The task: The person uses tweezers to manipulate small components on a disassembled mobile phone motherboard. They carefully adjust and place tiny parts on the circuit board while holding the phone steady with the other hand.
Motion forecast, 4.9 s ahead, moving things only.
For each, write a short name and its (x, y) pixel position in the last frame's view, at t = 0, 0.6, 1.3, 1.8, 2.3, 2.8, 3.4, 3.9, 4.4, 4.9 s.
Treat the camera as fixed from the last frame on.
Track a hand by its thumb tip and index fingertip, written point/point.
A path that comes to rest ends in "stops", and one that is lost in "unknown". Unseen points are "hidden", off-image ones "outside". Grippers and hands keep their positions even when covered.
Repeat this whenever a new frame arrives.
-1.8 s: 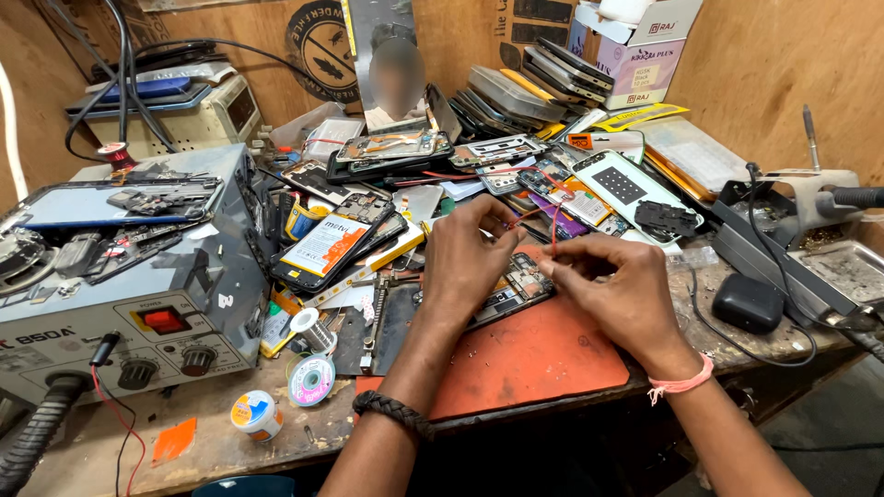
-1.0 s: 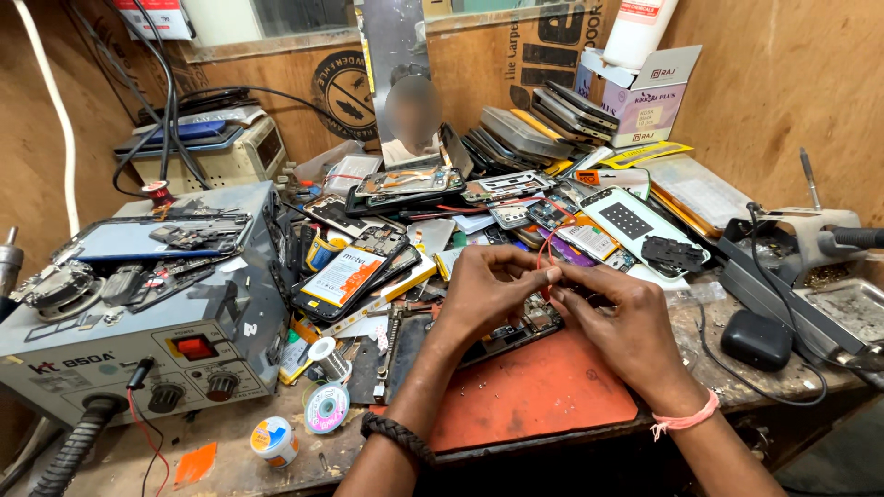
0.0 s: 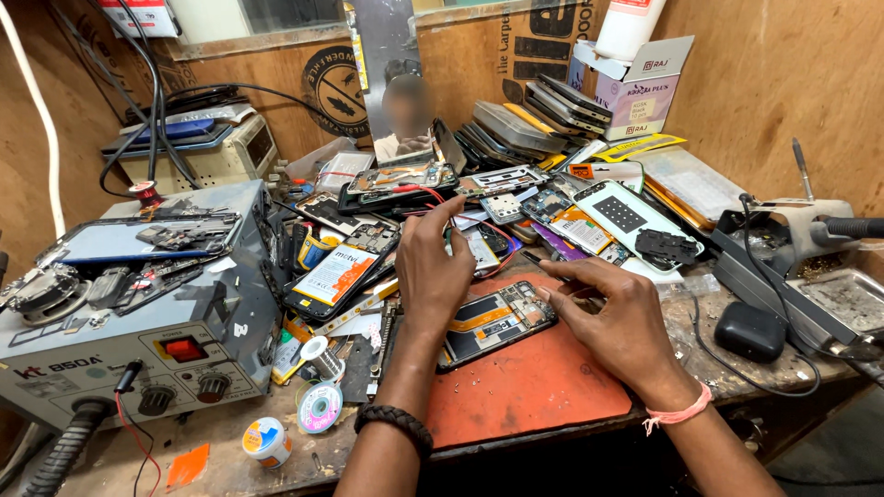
red wire leads: (434, 200) (412, 202) (456, 227) (431, 221) (410, 217) (435, 163) (438, 214) (430, 224) stops
left hand: (453, 233)/(456, 198) (439, 215)/(441, 182) (481, 272)/(479, 262) (466, 256)/(476, 232) (454, 254)/(458, 244) (499, 252)/(472, 187) (464, 239)/(466, 234) (498, 274)/(501, 272) (510, 282)/(503, 282) (526, 266)/(509, 263)
right hand: (548, 295)/(545, 262) (546, 295)/(544, 268) (544, 295)/(543, 269) (546, 295)/(545, 267) (559, 283)/(560, 268) (576, 272)/(574, 257) (638, 256)/(622, 231) (578, 292)/(574, 275) (579, 288)/(588, 282) (580, 267)/(588, 264)

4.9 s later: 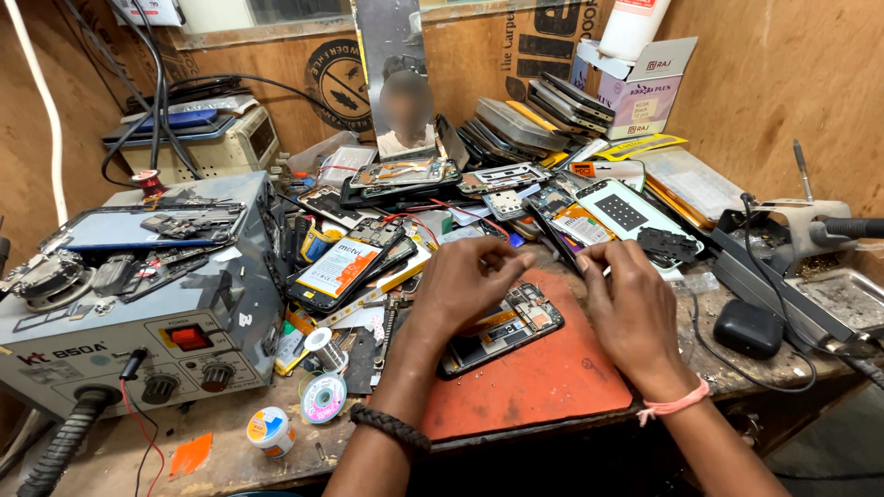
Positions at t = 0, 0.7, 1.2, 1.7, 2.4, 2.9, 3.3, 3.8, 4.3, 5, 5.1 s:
disassembled phone with exposed motherboard: (500, 330) (500, 330) (509, 318) (501, 319) (517, 303) (513, 294) (510, 286) stops
metal tweezers: (562, 251) (583, 247) (599, 261) (596, 261) (581, 274) (596, 268) (590, 280) (595, 285) (598, 280) (590, 293) (592, 292)
left hand: (529, 260)/(511, 257) (518, 243)/(505, 244) (540, 344)/(506, 282) (530, 303)/(520, 252) (542, 322)/(500, 280) (537, 309)/(511, 262) (529, 304)/(508, 263) (530, 307)/(518, 255) (530, 305)/(520, 253) (539, 299)/(523, 254) (540, 300)/(528, 253)
right hand: (583, 262)/(590, 259) (572, 266)/(577, 262) (567, 274)/(565, 262) (569, 270)/(570, 258) (557, 287)/(548, 273) (570, 278)/(566, 260) (557, 291)/(555, 267) (554, 292)/(551, 271) (555, 292)/(553, 270) (549, 291)/(559, 279) (552, 293)/(559, 280)

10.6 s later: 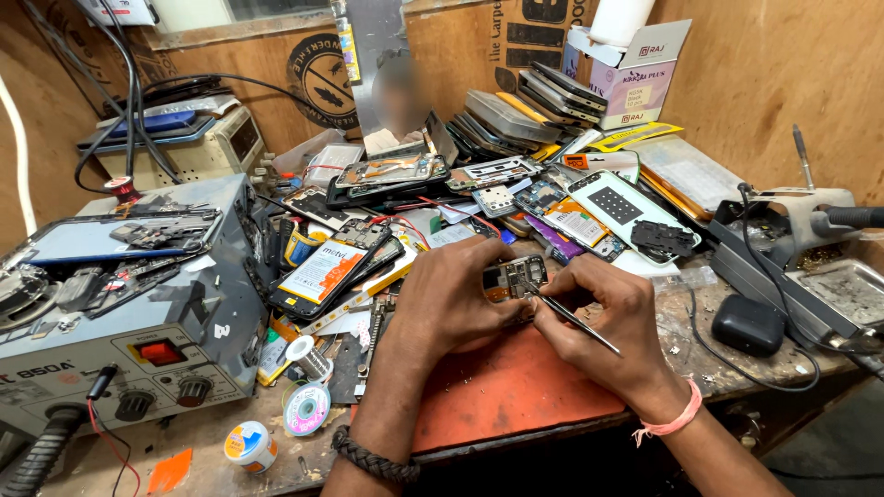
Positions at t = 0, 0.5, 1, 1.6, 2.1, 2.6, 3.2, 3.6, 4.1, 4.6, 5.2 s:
left hand: (530, 311)/(510, 261) (531, 311)/(515, 259) (531, 306)/(516, 263) (529, 308)/(520, 258) stops

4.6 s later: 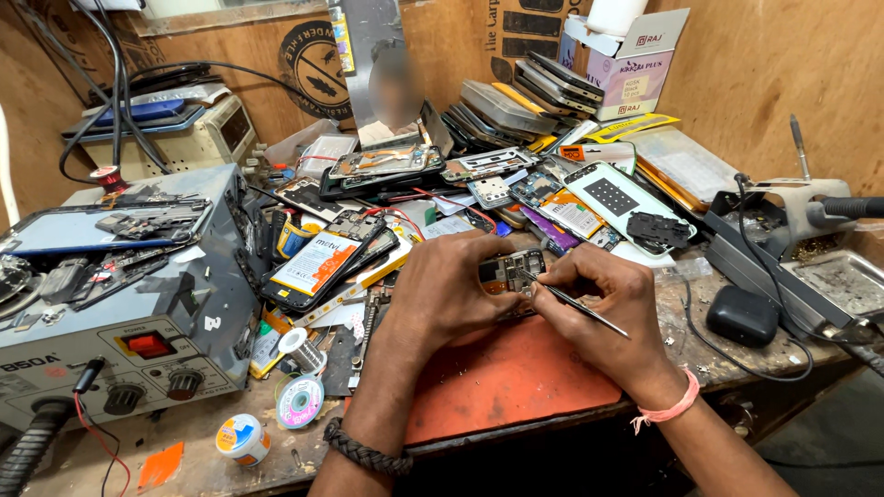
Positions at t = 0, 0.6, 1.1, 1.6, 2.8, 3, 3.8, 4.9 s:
metal tweezers: (577, 305) (582, 308) (583, 305) (584, 305) (582, 308) (582, 308) (593, 303) (614, 244)
right hand: (540, 288)/(550, 282) (539, 296)/(550, 281) (545, 292)/(549, 280) (544, 291)/(548, 279) (542, 291)/(548, 281) (540, 290)/(549, 280) (547, 283)/(554, 272) (579, 249)/(573, 240)

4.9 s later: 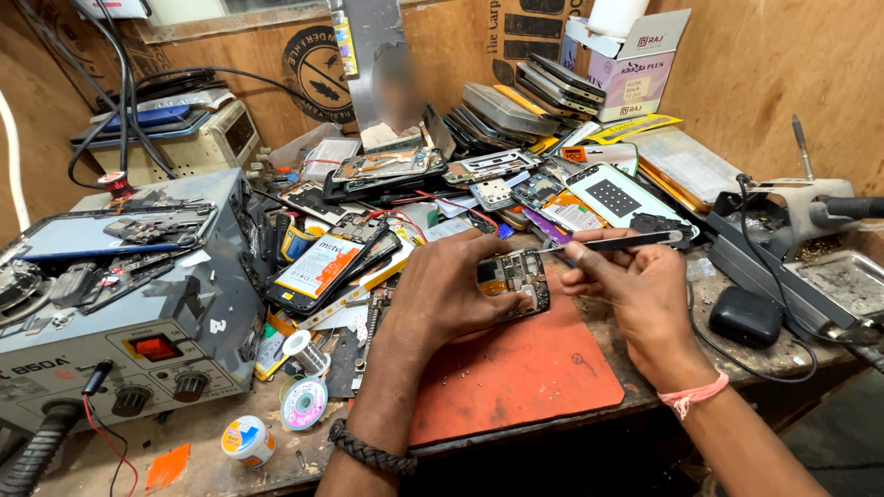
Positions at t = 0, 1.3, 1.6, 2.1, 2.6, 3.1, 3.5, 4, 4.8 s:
metal tweezers: (613, 243) (589, 271) (587, 273) (587, 273) (586, 274) (585, 273) (590, 272) stops
right hand: (578, 249)/(573, 239) (541, 279)/(537, 259) (539, 281)/(535, 259) (538, 280)/(534, 260) (536, 281)/(532, 259) (536, 280)/(532, 262) (540, 278)/(538, 259) stops

